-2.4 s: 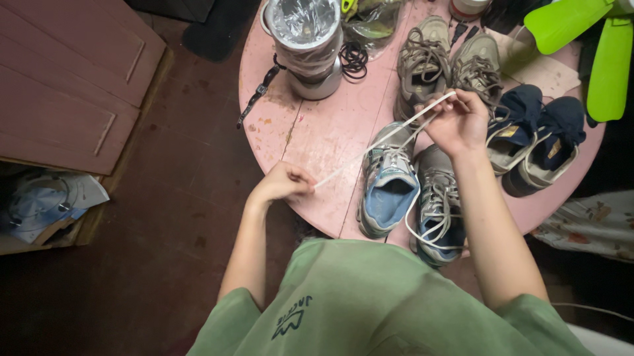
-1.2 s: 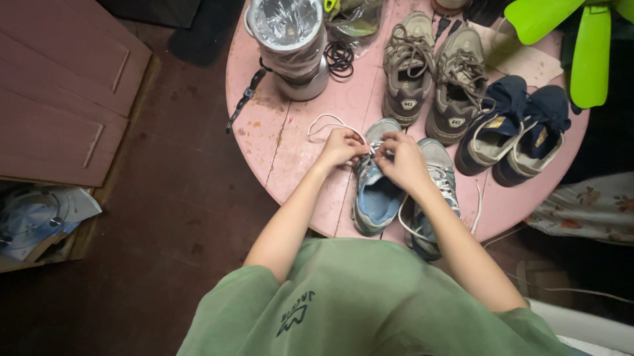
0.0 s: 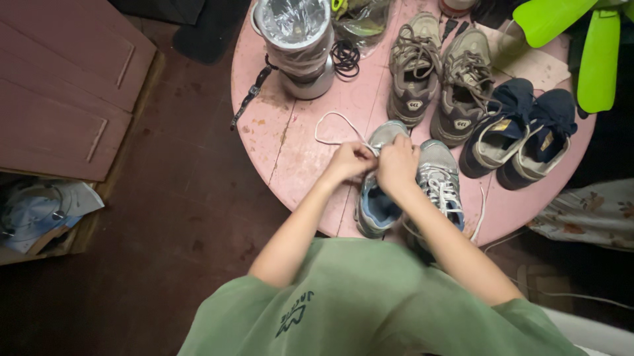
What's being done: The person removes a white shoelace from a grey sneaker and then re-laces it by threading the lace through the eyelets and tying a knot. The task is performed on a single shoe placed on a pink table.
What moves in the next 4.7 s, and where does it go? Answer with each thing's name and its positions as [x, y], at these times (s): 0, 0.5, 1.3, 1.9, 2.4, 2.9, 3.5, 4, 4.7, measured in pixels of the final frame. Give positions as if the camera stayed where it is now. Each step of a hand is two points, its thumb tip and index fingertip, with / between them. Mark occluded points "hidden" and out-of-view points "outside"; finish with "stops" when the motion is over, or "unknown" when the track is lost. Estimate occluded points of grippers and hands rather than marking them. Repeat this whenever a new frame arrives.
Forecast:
white shoelace: [365, 142] [374, 170] [367, 184] [378, 167] [378, 167] [380, 168] [379, 166] [378, 170] [375, 173]
left hand: [376, 162]/[370, 160] [373, 170]/[362, 158] [380, 188]/[382, 183] [380, 199]/[379, 178] [386, 187]/[373, 165] [379, 194]/[389, 182] [376, 194]/[387, 180] [376, 196]/[365, 163] [359, 184]/[358, 182]
right hand: [382, 165]/[387, 156] [384, 247]/[383, 245] [397, 201]/[402, 178] [388, 202]/[397, 186] [388, 188]/[395, 184] [396, 187]/[401, 172] [401, 185]/[399, 170] [397, 186]/[397, 174] [398, 188]/[399, 192]

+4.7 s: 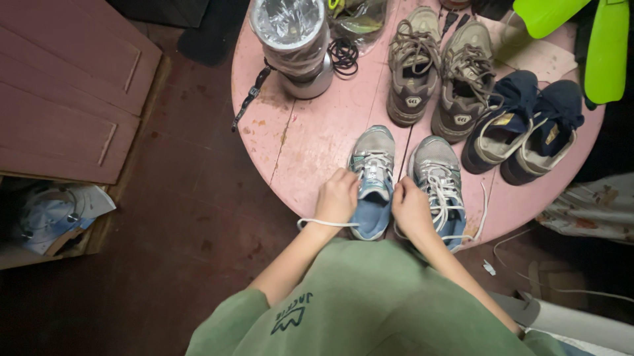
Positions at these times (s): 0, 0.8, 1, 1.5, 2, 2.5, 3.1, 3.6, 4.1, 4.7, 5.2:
white shoelace: [373, 170] [366, 164] [361, 171] [376, 152] [389, 149] [360, 139] [350, 178] [377, 172] [385, 173] stops
left hand: [357, 181]/[357, 179] [363, 183]/[357, 178] [362, 187]/[363, 177] [371, 149]/[384, 137] [374, 154]/[373, 156] [250, 139]/[254, 157] [282, 99]/[287, 88] [373, 167]/[374, 164] [385, 166]/[386, 162] [384, 170]/[385, 166] [389, 174]/[390, 168]
right hand: [398, 184]/[399, 188] [364, 187]/[359, 175] [370, 177]/[364, 168] [380, 143]/[378, 150] [414, 130]/[420, 149] [413, 135]/[414, 141] [372, 200]/[385, 174] [391, 181]/[391, 177] [393, 177]/[396, 175] [389, 176]/[391, 175] [392, 175]/[398, 179]

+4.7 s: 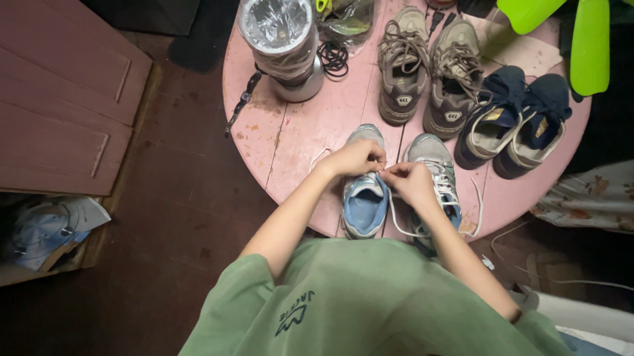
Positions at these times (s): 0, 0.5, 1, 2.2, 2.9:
white shoelace: [379, 171] [383, 173] [382, 175] [364, 164] [375, 165]
left hand: [378, 170]/[380, 166] [384, 173]/[384, 167] [367, 185]/[367, 137] [352, 169]/[359, 161] [368, 172]/[371, 164]
right hand: [384, 175]/[386, 175] [386, 174]/[393, 178] [396, 183]/[399, 183] [371, 173]/[371, 167] [381, 169]/[385, 166]

